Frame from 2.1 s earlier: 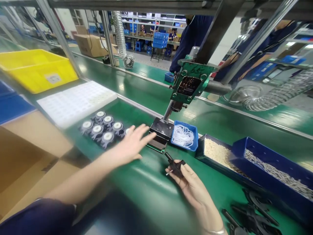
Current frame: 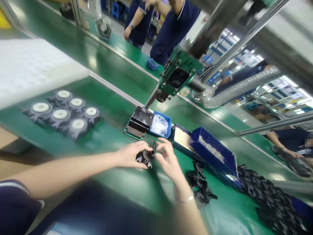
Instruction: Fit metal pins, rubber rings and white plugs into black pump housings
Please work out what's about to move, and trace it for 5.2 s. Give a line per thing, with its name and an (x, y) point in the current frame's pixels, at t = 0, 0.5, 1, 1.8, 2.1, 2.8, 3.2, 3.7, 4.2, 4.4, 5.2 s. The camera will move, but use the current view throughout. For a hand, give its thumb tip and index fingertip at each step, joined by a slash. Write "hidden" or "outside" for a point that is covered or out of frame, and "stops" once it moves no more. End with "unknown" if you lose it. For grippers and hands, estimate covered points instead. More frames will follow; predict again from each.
black pump cover with spout: (150, 154) (151, 109) (151, 110) (151, 143) (156, 158) (163, 162) (161, 161) (164, 159) (167, 162) stops
black pump housing with white impeller: (143, 159) (147, 115) (149, 115) (148, 147) (154, 163) (162, 167) stops
press lever with red knob: (245, 42) (226, 77) (207, 113) (237, 72) stops
pinch of small metal pins: hidden hidden hidden hidden hidden hidden (211, 140) (184, 154) (176, 162) (185, 158) (169, 161)
left hand: (148, 169)/(152, 151) (153, 123)/(152, 106) (154, 122)/(152, 106) (154, 155)/(155, 139) (154, 166)/(159, 155) (162, 169)/(169, 159) (160, 168)/(166, 157) (163, 165)/(166, 149) (179, 164)/(172, 163) (173, 158)/(165, 155) (159, 156)/(157, 157)

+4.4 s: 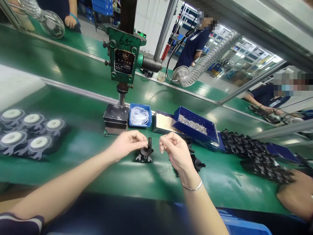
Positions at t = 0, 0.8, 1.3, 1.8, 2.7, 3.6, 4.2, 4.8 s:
pinch of small metal pins: (160, 142) (152, 149) hidden hidden hidden hidden hidden hidden
pinch of small metal pins: hidden hidden hidden hidden (182, 119) (161, 135) (165, 137) (159, 145)
left hand: (149, 145)/(142, 145) (141, 147)/(139, 149) (138, 154)/(141, 151) (136, 154)/(141, 153) (144, 158)/(150, 146) (160, 138)/(162, 136) (149, 141)/(148, 143) (144, 153)/(150, 142)
right hand: (161, 139)/(164, 143) (154, 149)/(152, 150) (154, 158)/(155, 148) (155, 157)/(152, 149) (181, 120)/(183, 121) (162, 135)/(161, 137) (167, 138)/(165, 135) (161, 149)/(162, 149)

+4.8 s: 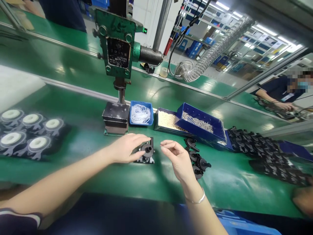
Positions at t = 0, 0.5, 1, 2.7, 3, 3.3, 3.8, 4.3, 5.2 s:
black pump cover with spout: (148, 150) (146, 151) (144, 152) (237, 158) (256, 166) (258, 160) hidden hidden hidden
black pump housing with white impeller: (146, 159) (142, 157) (140, 158) (229, 159) (251, 168) (252, 163) hidden hidden hidden
pinch of small metal pins: (161, 145) (153, 149) hidden hidden hidden hidden hidden hidden hidden
left hand: (145, 153)/(151, 141) (145, 165)/(149, 146) (144, 164)/(149, 146) (141, 168)/(149, 154) unknown
right hand: (162, 148)/(164, 149) (150, 160)/(148, 160) (149, 161)/(147, 161) (227, 168)/(236, 161) (254, 168)/(257, 164) (255, 162)/(260, 159) (216, 134)/(218, 135) (219, 135)/(217, 136) (212, 115)/(210, 114)

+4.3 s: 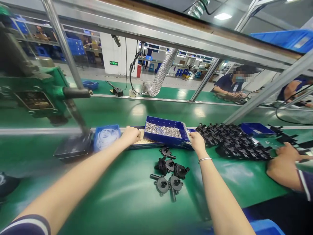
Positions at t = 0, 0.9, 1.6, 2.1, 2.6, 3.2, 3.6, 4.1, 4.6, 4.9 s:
black pump cover with spout: (162, 185) (162, 185) (162, 185) (162, 185) (162, 185) (162, 185) (160, 183) (117, 178) (103, 167) (102, 166)
small white pin: hidden (153, 123) (94, 167) (94, 168) (94, 168) (96, 166) (154, 175) (103, 176) (106, 159) (99, 166)
left hand: (140, 139)/(138, 140) (106, 167)/(107, 165) (94, 161)/(97, 165) (93, 164)/(95, 168) (93, 165)/(97, 166) (99, 170)/(101, 165) (107, 185)/(111, 169) (112, 190)/(115, 166) (89, 157)/(105, 156) (90, 158)/(104, 155)
right hand: (188, 136)/(187, 138) (151, 125)/(152, 124) (94, 169)/(99, 174) (95, 169)/(99, 175) (95, 169)/(98, 174) (96, 167)/(100, 171) (153, 182)/(154, 182) (102, 180)/(102, 190) (106, 162)/(107, 164) (100, 168)/(101, 172)

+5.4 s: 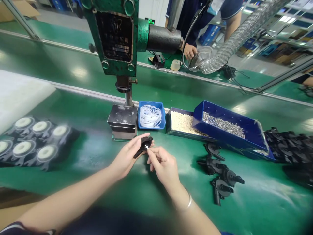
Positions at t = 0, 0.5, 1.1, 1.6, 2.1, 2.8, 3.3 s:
black pump cover with spout: (144, 144) (147, 143) (140, 164) (143, 158) (134, 145) (129, 155) (129, 157)
black pump housing with white impeller: (46, 155) (46, 155) (46, 155) (68, 162) (126, 161) (121, 165) (122, 166)
small white pin: (147, 148) (150, 149) (144, 159) (139, 167) (131, 154) hidden hidden
left hand: (141, 139)/(148, 135) (147, 149)/(152, 137) (124, 172)/(131, 151) (80, 175)/(81, 151) (131, 176)/(131, 142) (131, 175)/(131, 151) (131, 175)/(132, 153)
right hand: (149, 152)/(148, 156) (150, 149)/(150, 153) (144, 157)/(140, 155) (146, 154)/(145, 152) (136, 139)/(142, 143) (125, 158)/(134, 158) (124, 157)/(135, 159)

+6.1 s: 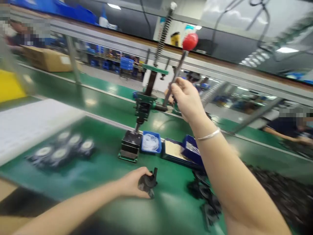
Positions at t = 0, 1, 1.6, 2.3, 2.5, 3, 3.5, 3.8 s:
press lever with red knob: (178, 73) (169, 95) stops
black pump cover with spout: (149, 181) (159, 183) stops
black pump housing with white impeller: (146, 188) (157, 189) stops
pinch of small metal pins: hidden hidden (197, 141) (161, 158) (161, 158) (161, 160) (171, 155) (170, 155)
left hand: (148, 200)/(150, 177) (158, 193)/(161, 179) (156, 196)/(161, 181) (162, 158)/(160, 160) (162, 160)/(160, 160) (161, 160)/(160, 162) (152, 174)/(151, 176) (150, 177)/(150, 181)
right hand: (176, 85)/(177, 79) (190, 145)/(193, 147) (195, 140)/(197, 141) (163, 159)/(161, 159) (162, 159)/(161, 158) (162, 160)/(161, 159) (172, 155)/(171, 155) (171, 156)/(169, 155)

